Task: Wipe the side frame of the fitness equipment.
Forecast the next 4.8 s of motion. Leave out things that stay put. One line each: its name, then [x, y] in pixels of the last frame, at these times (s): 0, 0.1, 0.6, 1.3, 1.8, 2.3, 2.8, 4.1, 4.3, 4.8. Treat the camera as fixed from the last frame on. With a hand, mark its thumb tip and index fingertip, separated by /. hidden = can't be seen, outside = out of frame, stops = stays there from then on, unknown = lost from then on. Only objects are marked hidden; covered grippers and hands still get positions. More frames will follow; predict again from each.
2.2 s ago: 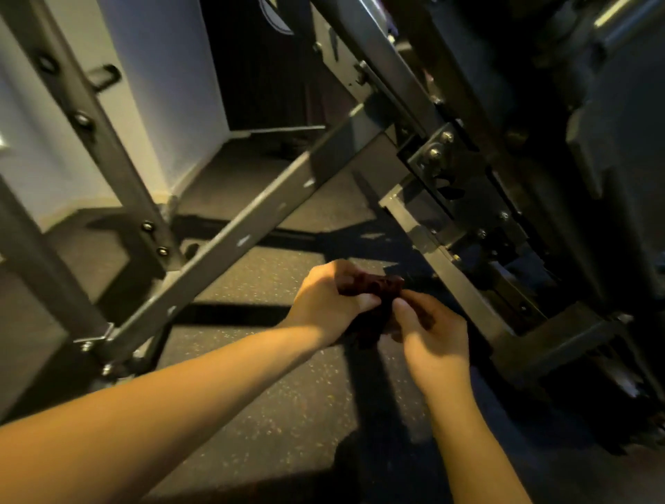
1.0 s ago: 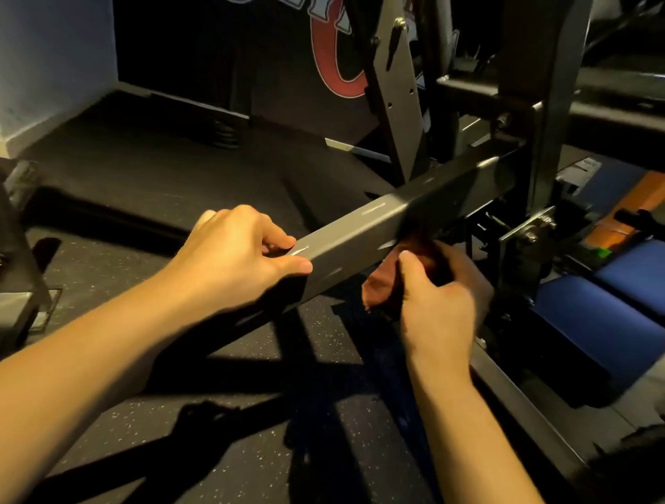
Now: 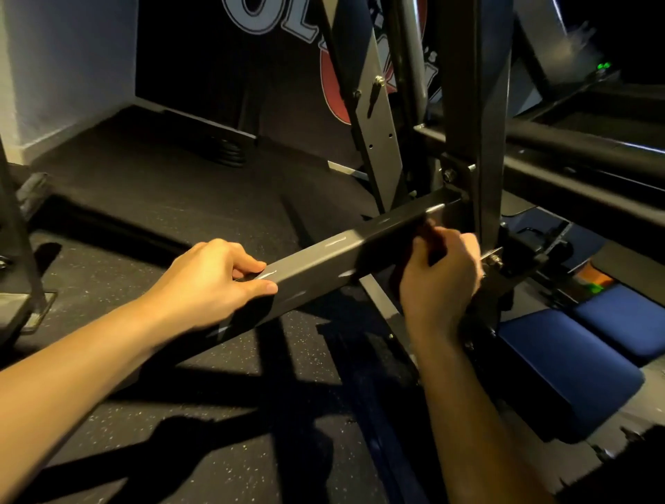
reddish-brown cleaning cloth: [424, 245] [370, 283] [372, 276] [378, 271] [328, 291] [295, 307] [267, 323] [263, 325] [166, 382] [169, 374]
left hand: [277, 281]/[266, 260] [277, 281]/[265, 260] [278, 279]/[268, 256] [278, 280]/[268, 254] [277, 279]/[268, 258] [275, 281]/[267, 261] [271, 282]/[268, 259] [174, 325]/[171, 308] stops
right hand: [424, 242]/[428, 228] [375, 274]/[380, 257] [368, 278]/[368, 260] [370, 271]/[377, 255] [324, 291]/[324, 273] [292, 311]/[289, 295] [264, 325]/[264, 311] [268, 305]/[284, 313] [166, 370]/[179, 370] [166, 360]/[182, 363]

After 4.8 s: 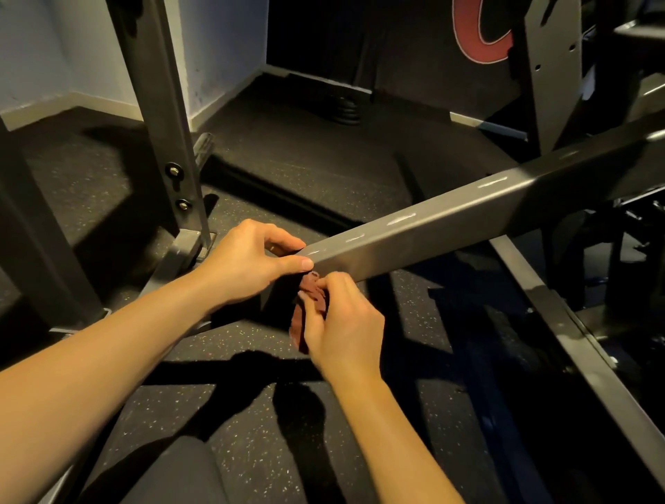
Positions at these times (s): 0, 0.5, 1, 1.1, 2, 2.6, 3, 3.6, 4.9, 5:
reddish-brown cleaning cloth: [308, 303] [323, 286] [417, 246] [364, 265] [281, 305] [318, 291] [243, 333] [227, 333] [218, 336] [209, 338]
left hand: [312, 261]/[308, 245] [311, 260]/[309, 245] [308, 262]/[306, 245] [300, 264]/[304, 244] [297, 299]/[284, 301] [325, 289]/[318, 286] [239, 319]/[234, 320] [223, 323]/[217, 321] [205, 325]/[203, 327] [195, 328]/[197, 329]
right hand: [305, 291]/[318, 296] [322, 274]/[332, 279] [411, 234]/[432, 238] [362, 248]/[380, 248] [333, 296]/[308, 296] [349, 268]/[343, 304] [321, 284]/[320, 326] [293, 281]/[297, 320] stops

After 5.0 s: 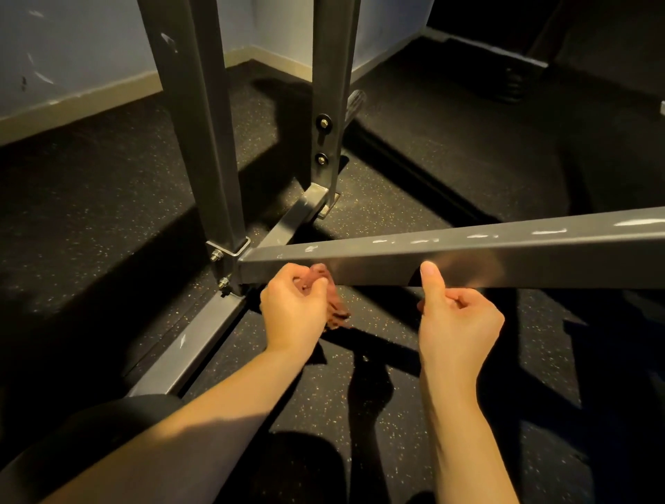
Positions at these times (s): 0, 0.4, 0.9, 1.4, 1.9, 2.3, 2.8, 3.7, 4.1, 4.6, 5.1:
reddish-brown cleaning cloth: [326, 293] [319, 293] [299, 288] [303, 294] [255, 254] [253, 250] [270, 248] [271, 245] [285, 241] [321, 238] [352, 235]
left hand: [317, 279]/[318, 280] [310, 277]/[310, 279] [286, 273]/[289, 273] [290, 280]/[291, 278] [246, 236]/[239, 234] [250, 252]/[243, 231] [278, 244]/[279, 248] [271, 250]/[282, 233] [280, 250]/[298, 239] [315, 255]/[328, 240] [337, 254]/[352, 237]

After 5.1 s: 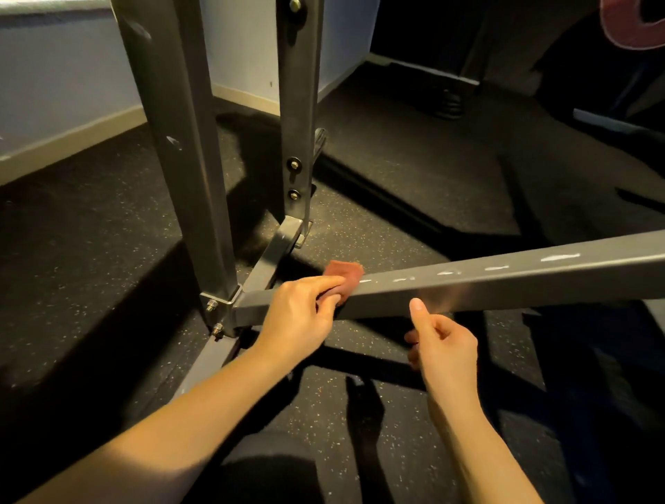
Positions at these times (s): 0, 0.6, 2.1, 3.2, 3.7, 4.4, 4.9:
reddish-brown cleaning cloth: [343, 279] [317, 281] [434, 259] [512, 261] [494, 259] [538, 245] [587, 240]
left hand: [332, 297]/[343, 281] [314, 292]/[320, 276] [423, 284]/[435, 264] [481, 304]/[515, 275] [463, 291]/[492, 264] [511, 267]/[539, 243] [558, 267]/[588, 242]
right hand: [417, 297]/[406, 331] [505, 290]/[492, 325] [516, 281]/[524, 333] [546, 296]/outside [541, 295]/outside [551, 311]/outside [588, 300]/outside

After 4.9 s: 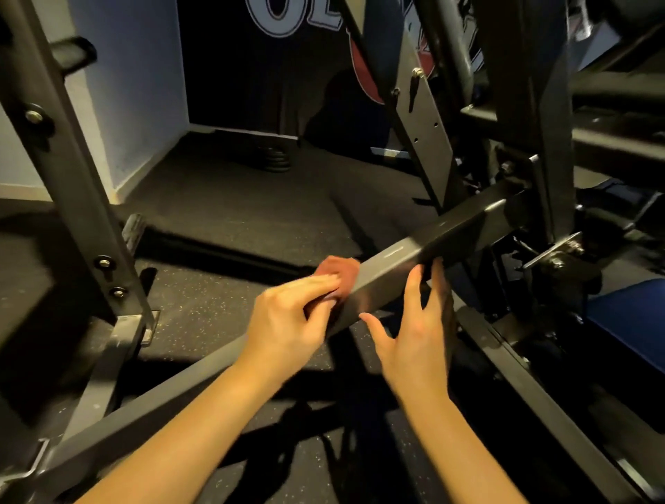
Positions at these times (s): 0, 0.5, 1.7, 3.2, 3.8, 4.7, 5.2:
reddish-brown cleaning cloth: [337, 276] [388, 250] [460, 212] [334, 275] [272, 322] [165, 449] outside
left hand: [327, 303]/[338, 278] [374, 277]/[389, 251] [435, 229]/[453, 207] [324, 291]/[334, 268] [268, 344]/[277, 320] [161, 457]/[142, 416] outside
right hand: [364, 315]/[419, 264] [373, 314]/[419, 262] [391, 294]/[446, 242] [388, 291]/[446, 246] [338, 337]/[347, 301] [173, 434]/[175, 408] outside

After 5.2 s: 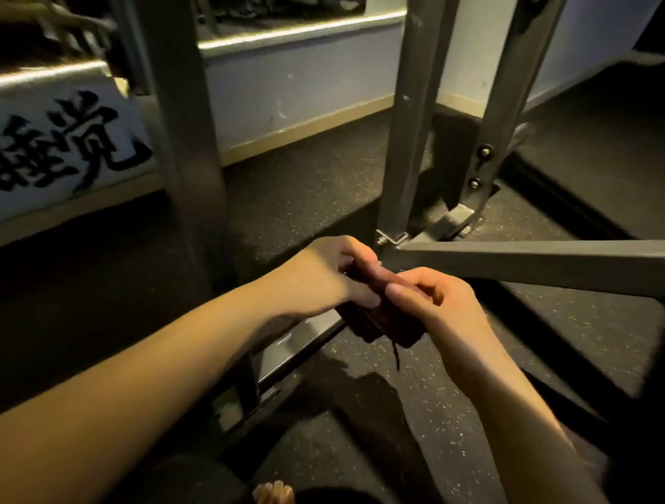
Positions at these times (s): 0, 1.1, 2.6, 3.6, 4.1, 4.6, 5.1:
reddish-brown cleaning cloth: [382, 304] [198, 317] [171, 264] [166, 268] [156, 216] [150, 182] [114, 141]
left hand: [376, 301]/[381, 265] [181, 297]/[176, 286] [175, 255]/[161, 238] [163, 247]/[154, 235] [150, 200]/[136, 176] [142, 169]/[131, 144] [127, 137]/[108, 122]
right hand: [388, 288]/[384, 282] [208, 276]/[222, 217] [221, 280]/[220, 215] [209, 262]/[192, 185] [207, 263]/[185, 182] [200, 269]/[169, 185] [176, 238]/[154, 139]

